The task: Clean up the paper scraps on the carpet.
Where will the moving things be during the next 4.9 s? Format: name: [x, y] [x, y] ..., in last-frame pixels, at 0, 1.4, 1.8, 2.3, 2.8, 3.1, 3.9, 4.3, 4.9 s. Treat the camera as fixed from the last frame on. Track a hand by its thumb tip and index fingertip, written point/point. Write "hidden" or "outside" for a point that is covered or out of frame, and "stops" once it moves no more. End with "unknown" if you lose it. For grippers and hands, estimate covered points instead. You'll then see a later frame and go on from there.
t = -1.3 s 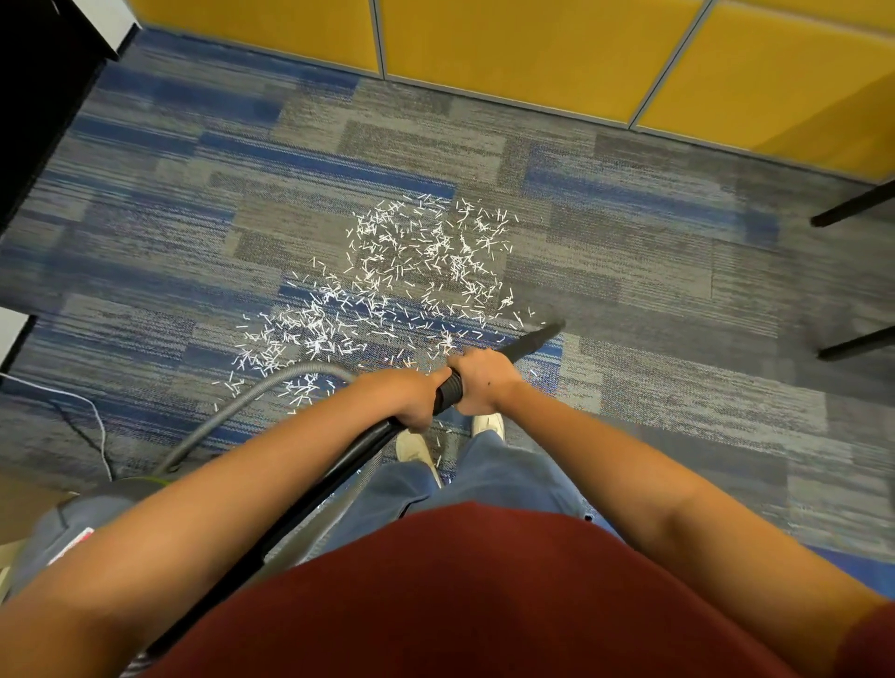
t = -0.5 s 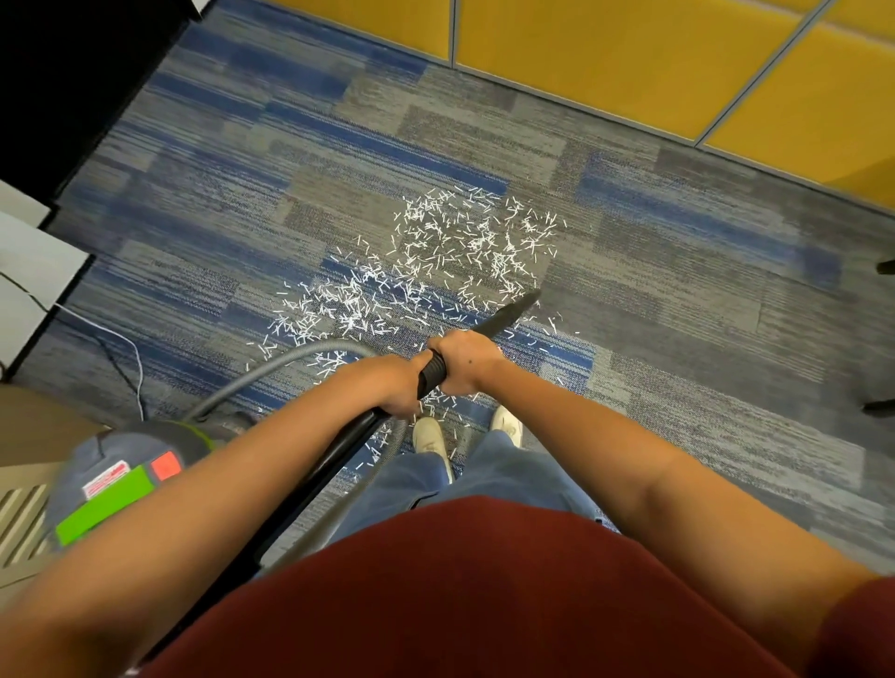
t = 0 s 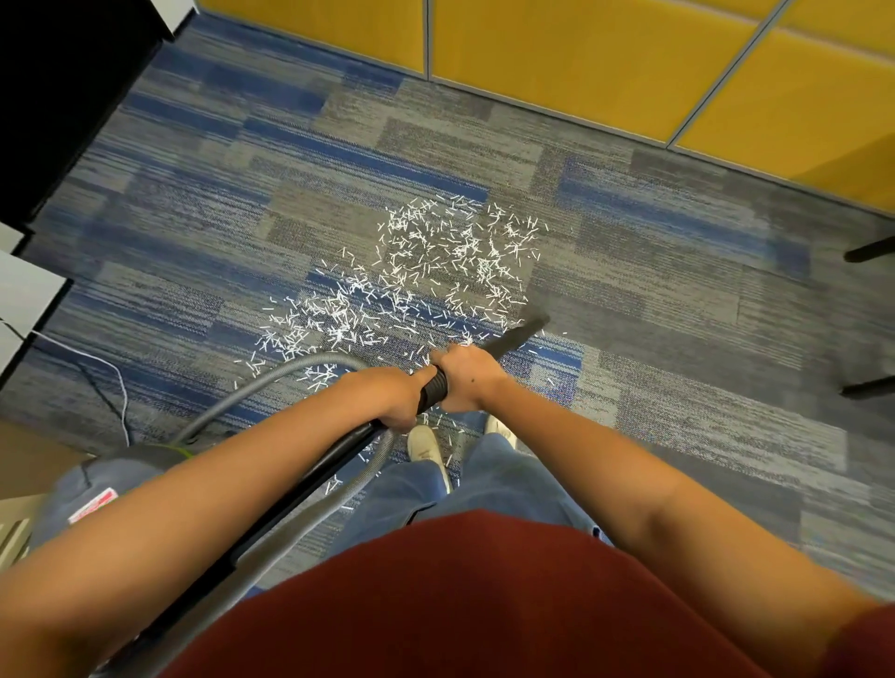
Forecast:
black vacuum wand with crevice nozzle and hose: [432, 391] [401, 399] [411, 405] [394, 377] [421, 332] [433, 317] [490, 263] [474, 272] [430, 286]
left hand: [397, 422]/[422, 378] [367, 437]/[396, 381] [371, 438]/[410, 383] [366, 421]/[385, 363] [411, 361]/[400, 306] [443, 334]/[429, 306] [485, 286]/[480, 241] [469, 291]/[461, 245] [424, 304]/[413, 255]
right hand: [437, 391]/[437, 376] [409, 395]/[408, 381] [420, 408]/[420, 390] [402, 381]/[395, 365] [430, 361]/[407, 312] [438, 331]/[422, 307] [491, 278]/[476, 262] [475, 286]/[461, 272] [435, 295]/[422, 288]

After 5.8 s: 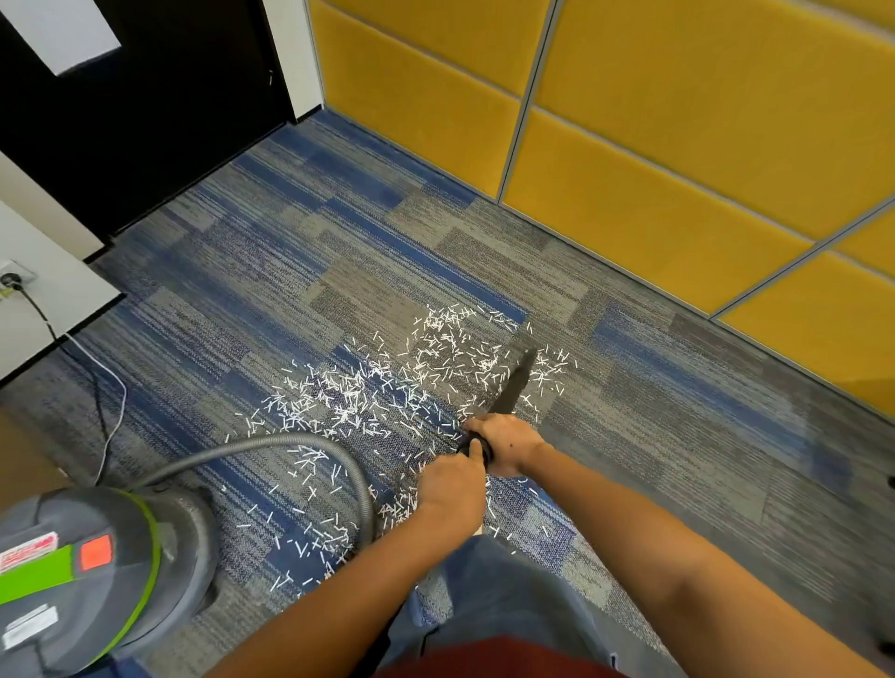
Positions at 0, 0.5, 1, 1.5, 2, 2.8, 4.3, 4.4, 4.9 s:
black vacuum wand with crevice nozzle and hose: [477, 447] [498, 461] [477, 476] [482, 501] [474, 495] [483, 475] [509, 462] [517, 465] [571, 438]
left hand: [462, 470]/[476, 421] [486, 481]/[501, 434] [459, 510]/[477, 450] [456, 527]/[481, 473] [447, 526]/[472, 468] [458, 505]/[483, 450] [494, 488]/[511, 436] [502, 491]/[519, 439] [553, 462]/[581, 414]
right hand: [478, 456]/[468, 438] [496, 467]/[493, 452] [474, 481]/[473, 466] [482, 505]/[482, 487] [476, 499]/[474, 483] [481, 483]/[480, 468] [502, 470]/[498, 456] [512, 471]/[509, 457] [561, 445]/[555, 425]

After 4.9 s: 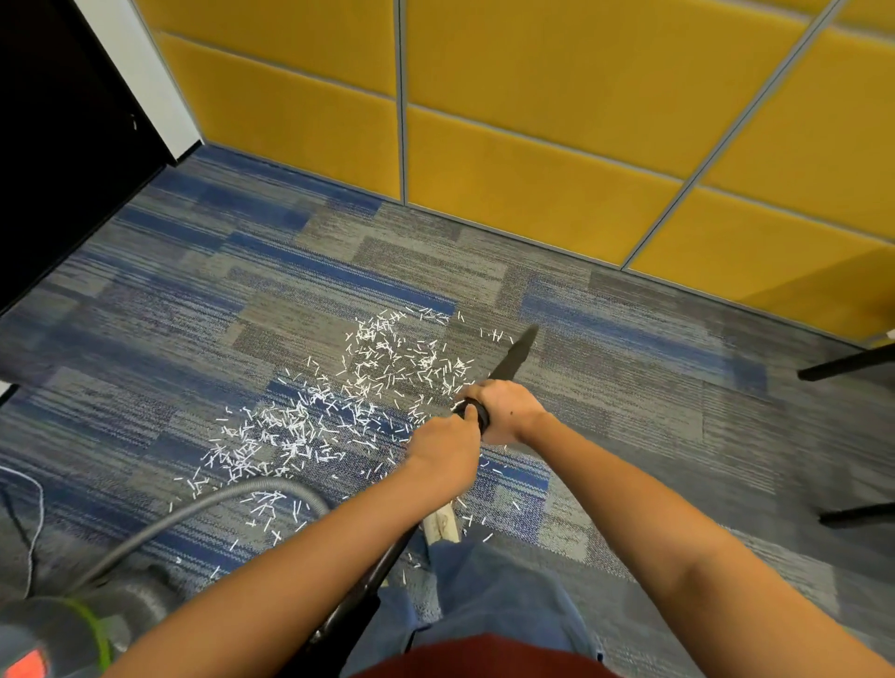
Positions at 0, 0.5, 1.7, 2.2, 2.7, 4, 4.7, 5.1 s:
black vacuum wand with crevice nozzle and hose: [474, 412] [509, 383] [428, 383] [447, 385] [411, 357] [452, 323] [400, 358] [403, 375]
left hand: [452, 440]/[472, 388] [500, 400]/[506, 365] [413, 406]/[421, 358] [434, 407]/[440, 358] [399, 372]/[401, 330] [445, 336]/[441, 299] [390, 373]/[387, 334] [387, 395]/[388, 358]
right hand: [472, 421]/[466, 404] [506, 397]/[499, 388] [432, 395]/[426, 384] [453, 398]/[446, 388] [414, 369]/[410, 364] [450, 342]/[444, 334] [405, 368]/[398, 365] [409, 381]/[401, 375]

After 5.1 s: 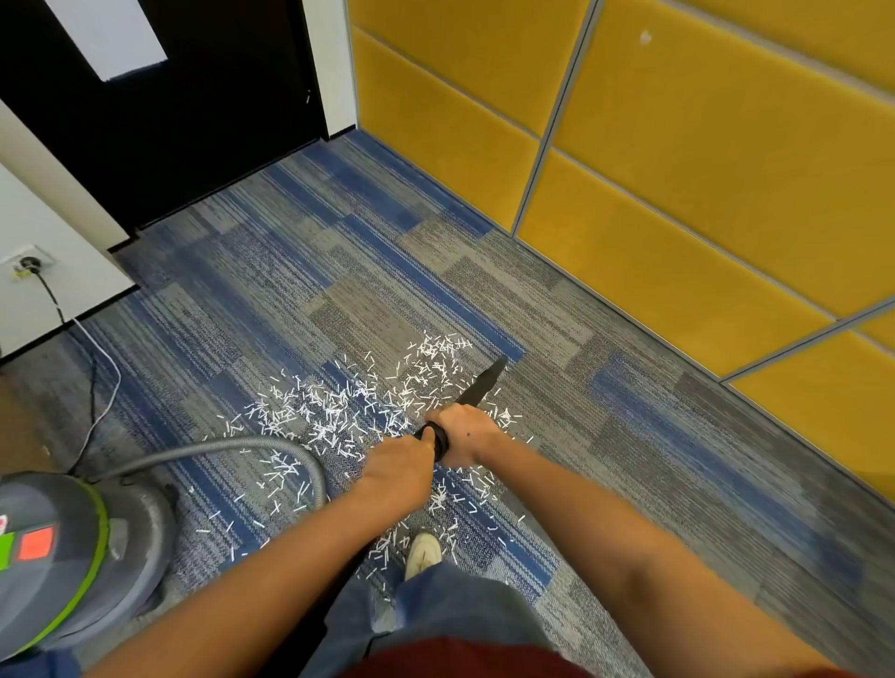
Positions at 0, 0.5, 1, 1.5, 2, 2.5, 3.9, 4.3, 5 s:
black vacuum wand with crevice nozzle and hose: [435, 440] [398, 449] [382, 444] [405, 451] [355, 409] [366, 412] [305, 417] [348, 421] [292, 428]
left hand: [408, 463]/[426, 420] [368, 475]/[389, 427] [350, 468]/[376, 416] [371, 470]/[397, 424] [328, 432]/[344, 385] [338, 433]/[357, 383] [275, 444]/[290, 392] [316, 447]/[334, 396] [259, 459]/[272, 405]
right hand: [440, 445]/[435, 434] [407, 453]/[400, 444] [390, 452]/[384, 442] [417, 457]/[410, 446] [363, 418]/[359, 413] [372, 423]/[369, 413] [317, 427]/[309, 421] [355, 433]/[349, 424] [311, 435]/[301, 429]

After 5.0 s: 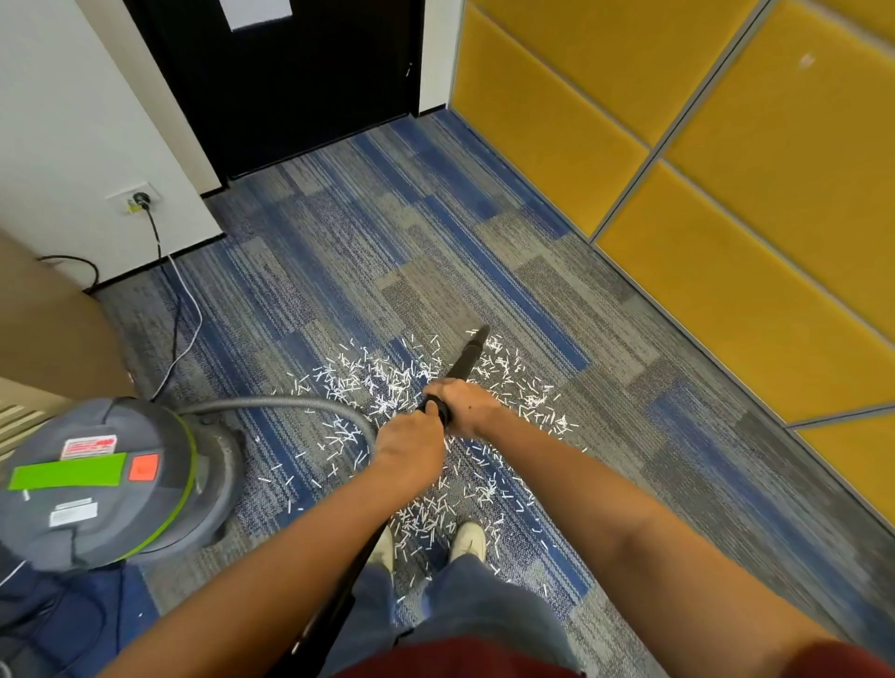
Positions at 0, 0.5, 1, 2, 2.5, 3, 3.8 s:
black vacuum wand with crevice nozzle and hose: [436, 410] [396, 425] [389, 451] [369, 459] [414, 464] [403, 444] [423, 439]
left hand: [420, 437]/[429, 386] [374, 454]/[387, 406] [361, 482]/[381, 428] [341, 491]/[360, 436] [385, 499]/[410, 437] [378, 477]/[399, 420] [396, 472]/[416, 415]
right hand: [443, 418]/[434, 411] [403, 437]/[397, 424] [397, 458]/[390, 445] [378, 461]/[371, 454] [421, 469]/[412, 456] [414, 448]/[404, 439] [428, 447]/[421, 437]

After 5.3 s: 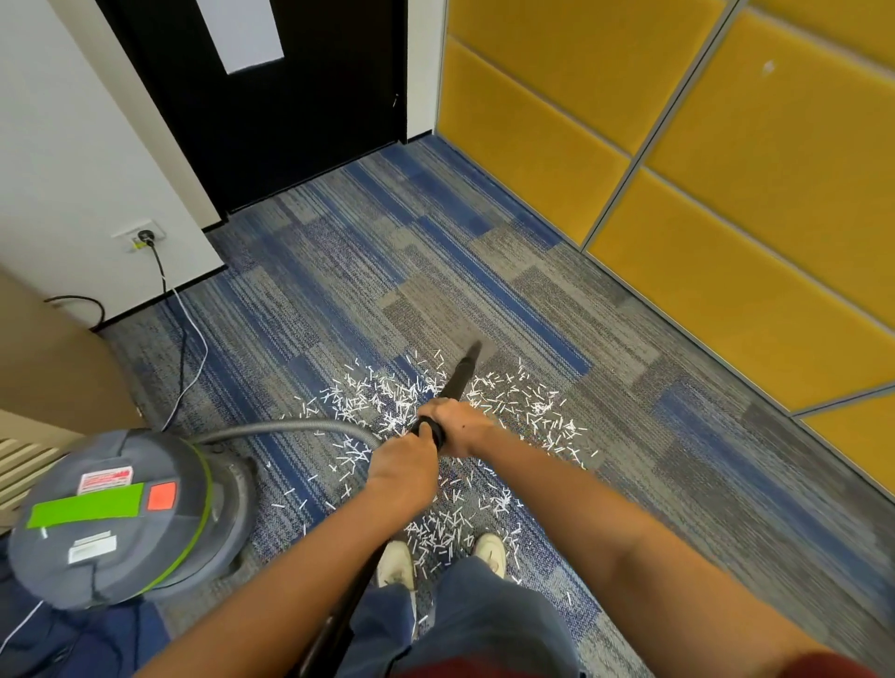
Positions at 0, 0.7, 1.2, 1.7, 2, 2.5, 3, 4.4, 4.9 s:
black vacuum wand with crevice nozzle and hose: [431, 432] [391, 490] [405, 516] [426, 553] [396, 601] [309, 670] [262, 672] [193, 632] [233, 629]
left hand: [414, 463]/[424, 409] [369, 532]/[376, 471] [395, 572]/[392, 512] [447, 620]/[415, 563] outside/[375, 578] outside/[276, 657] outside/[220, 673] outside/[143, 651] outside/[197, 648]
right hand: [434, 441]/[427, 432] [399, 495]/[392, 485] [421, 531]/[400, 476] [414, 521]/[432, 515] [371, 589]/[391, 552] [294, 611]/[319, 599] [281, 649]/[261, 624] [222, 610]/[192, 608] [255, 612]/[239, 604]

